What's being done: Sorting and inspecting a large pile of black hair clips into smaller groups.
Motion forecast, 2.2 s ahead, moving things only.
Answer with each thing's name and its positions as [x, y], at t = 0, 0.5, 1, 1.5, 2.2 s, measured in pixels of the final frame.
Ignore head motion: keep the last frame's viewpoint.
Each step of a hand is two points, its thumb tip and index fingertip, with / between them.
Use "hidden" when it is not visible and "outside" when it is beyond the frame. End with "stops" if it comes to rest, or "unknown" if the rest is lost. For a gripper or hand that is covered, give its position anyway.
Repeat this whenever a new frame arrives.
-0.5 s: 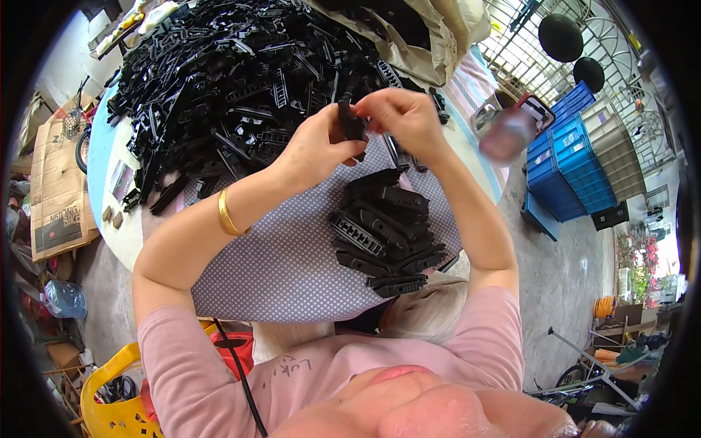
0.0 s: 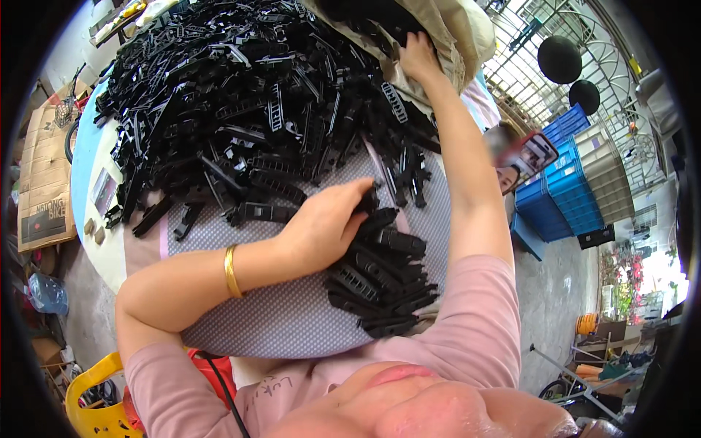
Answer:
black hair clip: [369, 200] [381, 206] [384, 207] [387, 207] [371, 166]
left hand: [360, 217]/[373, 181] [357, 225]/[375, 195] [363, 218]/[377, 197] [364, 221]/[380, 198] [353, 181]/[362, 160]
right hand: [396, 48]/[408, 31] [398, 40]/[421, 27] [359, 63]/[364, 42] [401, 61]/[410, 46] [406, 99]/[405, 83]

